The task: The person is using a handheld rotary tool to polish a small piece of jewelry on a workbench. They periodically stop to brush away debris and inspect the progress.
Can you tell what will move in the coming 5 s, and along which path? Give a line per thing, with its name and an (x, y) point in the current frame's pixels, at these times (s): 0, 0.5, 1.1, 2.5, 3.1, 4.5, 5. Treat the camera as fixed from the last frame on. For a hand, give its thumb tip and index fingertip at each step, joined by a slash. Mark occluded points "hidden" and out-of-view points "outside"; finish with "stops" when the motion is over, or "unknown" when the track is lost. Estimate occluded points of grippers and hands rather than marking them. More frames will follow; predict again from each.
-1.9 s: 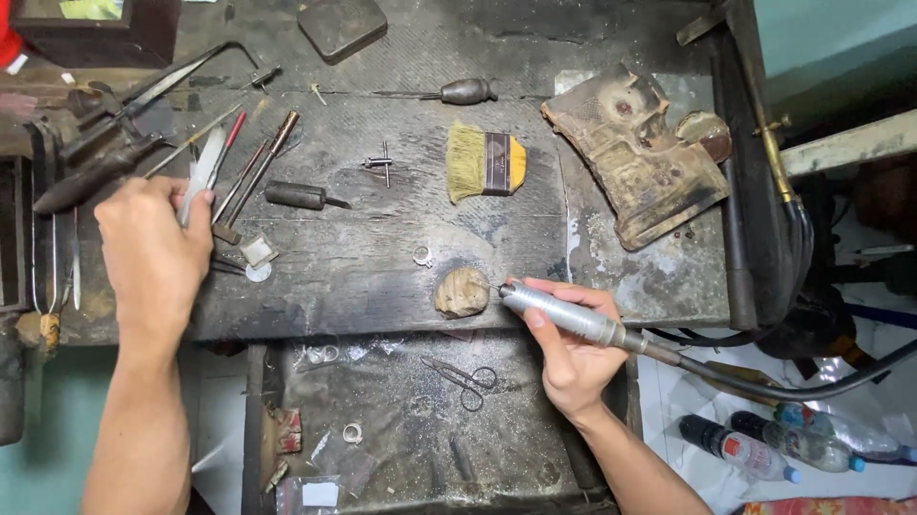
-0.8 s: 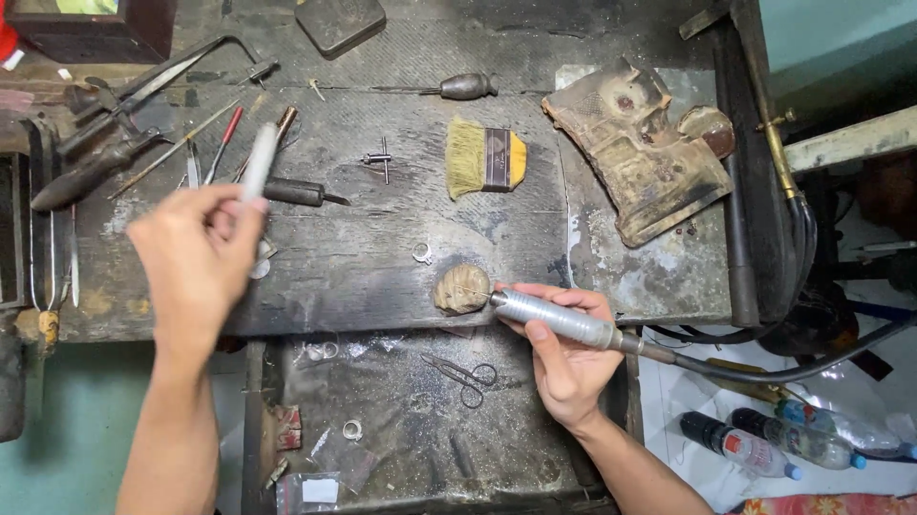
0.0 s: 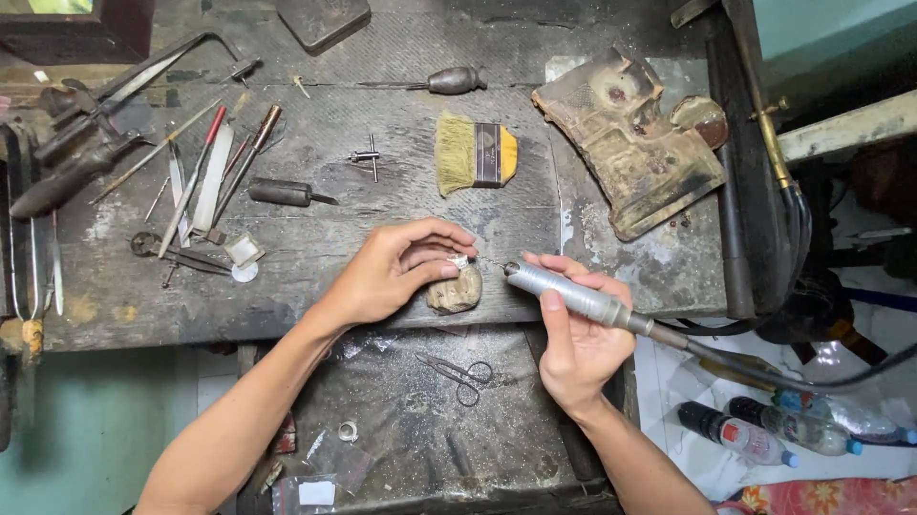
silver rotary tool handpiece: (567, 293) (560, 298) (560, 284) (556, 290) (568, 278) (569, 273) (561, 293)
small silver ring: (458, 262) (463, 263) (464, 264) (462, 265) (459, 263) (445, 238) (461, 262)
left hand: (457, 269)/(473, 241) (457, 268)/(464, 259) (458, 267)/(459, 268) (461, 267)/(457, 268) (452, 269)/(460, 262) (435, 233)/(446, 221) (450, 267)/(467, 252)
right hand: (546, 287)/(574, 281) (536, 294)/(570, 291) (533, 279)/(560, 266) (512, 282)/(536, 267) (548, 272)/(569, 261) (559, 271)/(587, 257) (555, 287)/(569, 275)

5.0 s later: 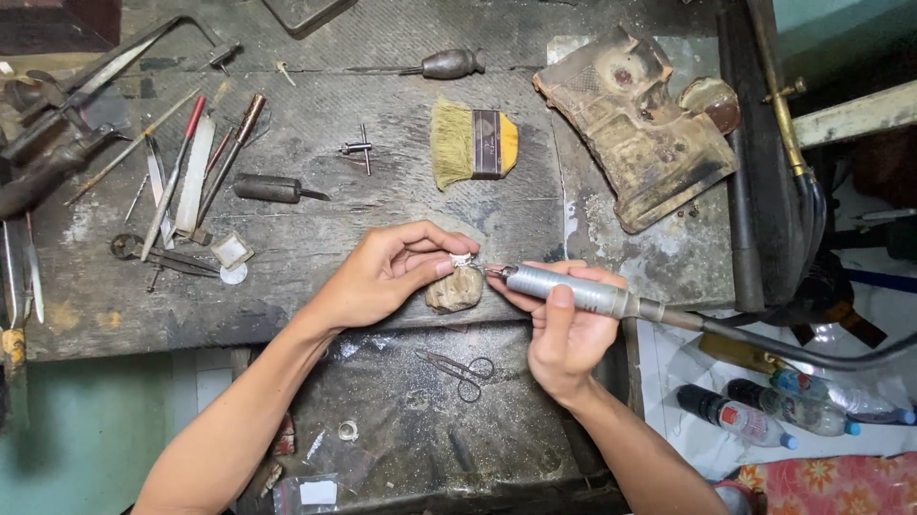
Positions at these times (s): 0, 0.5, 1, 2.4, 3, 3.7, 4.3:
silver rotary tool handpiece: (567, 292) (561, 296) (560, 296) (596, 317) (560, 300) (552, 296) (551, 297)
right hand: (562, 287)/(576, 273) (542, 286)/(563, 279) (540, 286)/(563, 281) (562, 290)/(570, 278) (534, 282)/(543, 276) (523, 282)/(534, 276) (523, 280)/(534, 271)

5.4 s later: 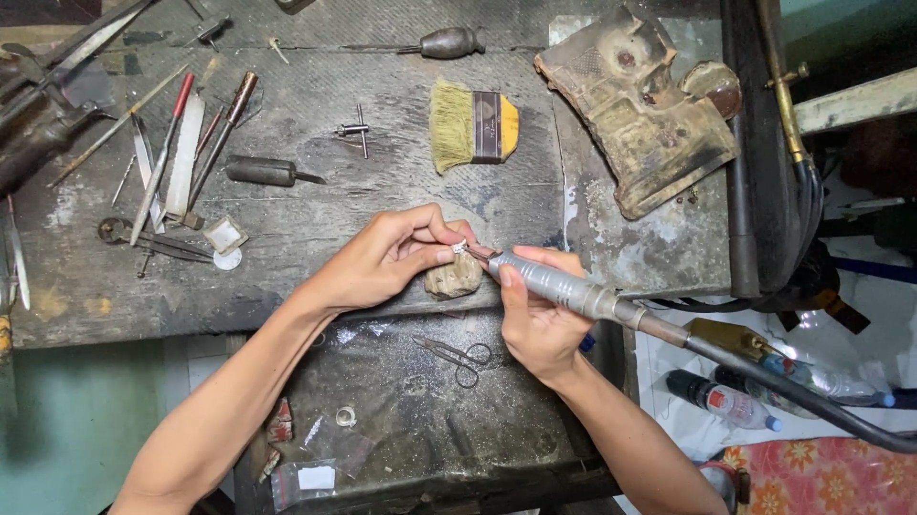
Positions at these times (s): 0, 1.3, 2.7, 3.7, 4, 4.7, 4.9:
silver rotary tool handpiece: (552, 283) (599, 279) (561, 272) (556, 266) (556, 269) stops
right hand: (506, 267)/(522, 256) (562, 276)/(598, 247) (534, 264)/(585, 262) (519, 261)/(546, 249) stops

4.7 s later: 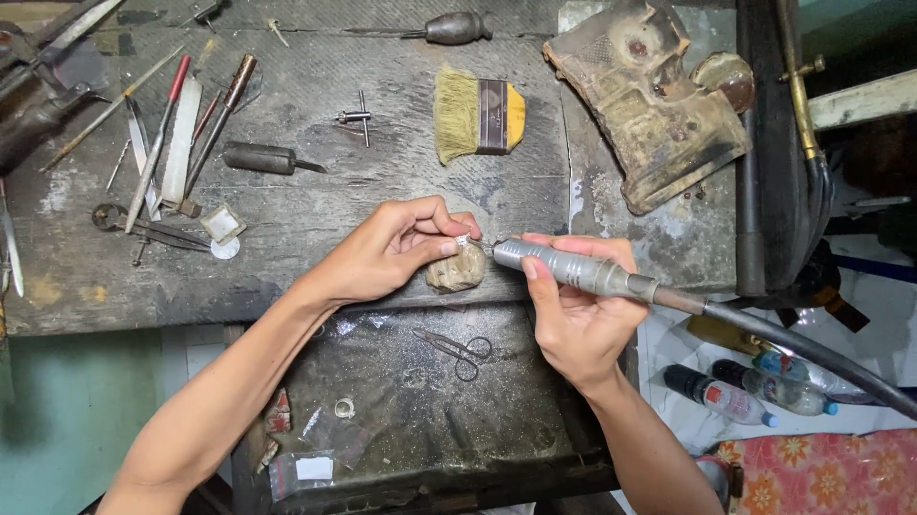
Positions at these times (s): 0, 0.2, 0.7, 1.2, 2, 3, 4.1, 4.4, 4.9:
silver rotary tool handpiece: (560, 266) (560, 271) (601, 272) (599, 262) (578, 287) (544, 306) (569, 280) stops
small silver ring: (463, 240) (462, 239) (462, 238) (435, 236) (389, 232) (389, 232) (456, 245) (461, 242) (466, 243)
white wax stick: (181, 140) (181, 140) (181, 140) (181, 140) (164, 137) (411, 263) (168, 139) stops
left hand: (455, 244)/(464, 239) (456, 246)/(466, 240) (453, 245)/(466, 235) (401, 255)/(424, 233) (165, 179)/(140, 164) (380, 310)/(387, 281) (456, 253)/(459, 241) (458, 256)/(467, 238) (463, 254)/(466, 245)
right hand: (522, 256)/(551, 250) (524, 262)/(554, 250) (589, 260)/(615, 257) (591, 250)/(616, 249) (573, 289)/(601, 278) (540, 311)/(564, 296) (564, 277)/(590, 268) stops

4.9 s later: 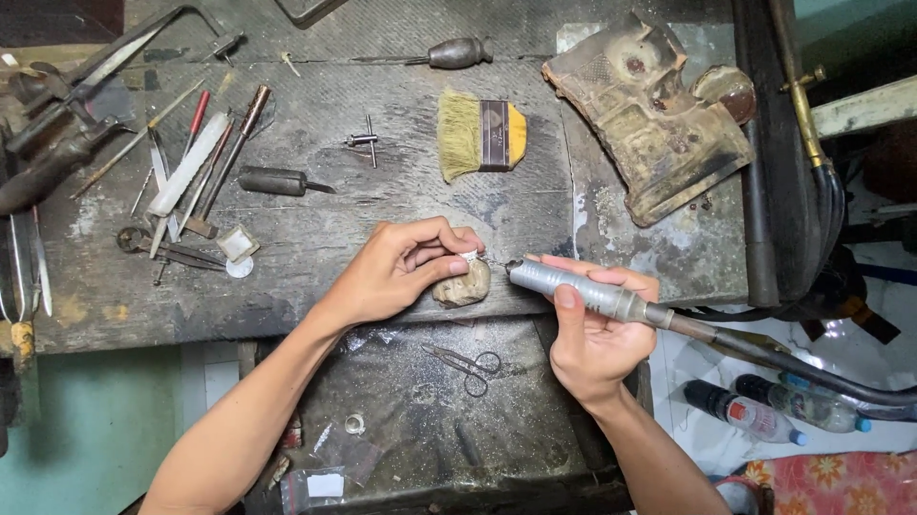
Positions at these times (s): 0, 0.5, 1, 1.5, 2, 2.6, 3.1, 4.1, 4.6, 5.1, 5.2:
silver rotary tool handpiece: (573, 290) (569, 283) (571, 284) (573, 287) (567, 298) (567, 296) (562, 296) (607, 255) (604, 254) (599, 256) (594, 263)
small silver ring: (468, 256) (469, 257) (469, 259) (468, 257) (468, 255) (468, 255) (469, 258) (457, 239) stops
left hand: (466, 267)/(469, 259) (464, 265)/(469, 261) (464, 266)/(471, 260) (463, 265)/(469, 261) (459, 262)/(471, 257) (462, 265)/(469, 257) (462, 265)/(471, 257) (453, 248)/(465, 220) (435, 222)/(453, 215) (436, 225)/(454, 218) (448, 233)/(461, 220)
right hand: (562, 285)/(593, 280) (536, 275)/(563, 264) (537, 275)/(560, 264) (540, 275)/(563, 264) (536, 288)/(566, 281) (539, 285)/(572, 281) (519, 287)/(554, 273) (607, 252)/(624, 239) (604, 252)/(620, 239) (598, 254)/(614, 241) (595, 259)/(612, 246)

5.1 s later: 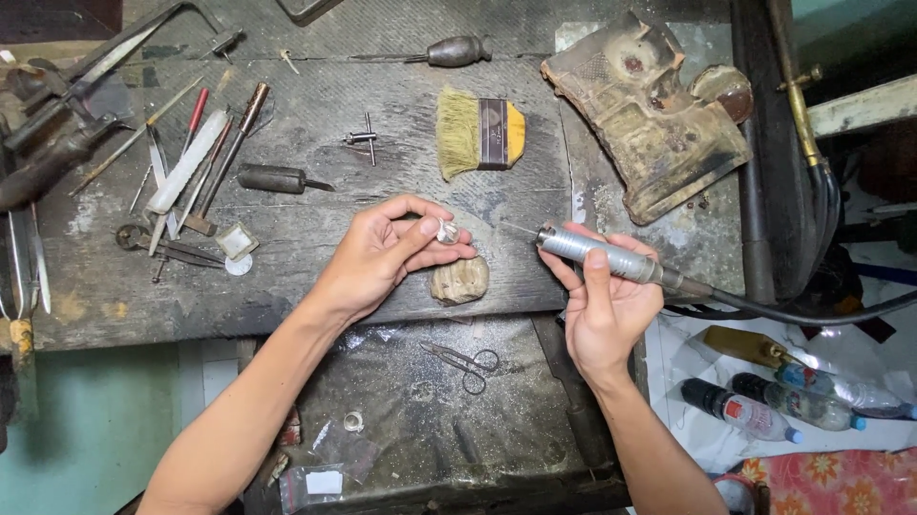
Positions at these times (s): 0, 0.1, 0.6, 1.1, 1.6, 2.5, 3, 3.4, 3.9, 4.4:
silver rotary tool handpiece: (598, 255) (592, 261) (574, 281) (568, 280) (566, 287) (615, 289) (601, 254) (600, 255) (597, 253) (587, 267)
small silver ring: (447, 232) (450, 235) (466, 250) (468, 253) (469, 253) (471, 253) (466, 248) (445, 224) (442, 226) (461, 248)
left hand: (436, 223)/(453, 216) (447, 231)/(460, 218) (461, 263)/(476, 244) (464, 260)/(471, 249) (464, 260)/(471, 252) (463, 259)/(478, 247) (456, 260)/(470, 240) (432, 222)/(446, 205) (428, 215)/(443, 206) (455, 251)/(469, 241)
right hand: (596, 252)/(613, 239) (593, 257)/(611, 244) (558, 275)/(593, 269) (542, 273)/(582, 267) (522, 279)/(554, 268) (590, 274)/(613, 262) (595, 248)/(618, 241) (595, 248)/(617, 239) (593, 247)/(613, 239) (571, 264)/(599, 248)

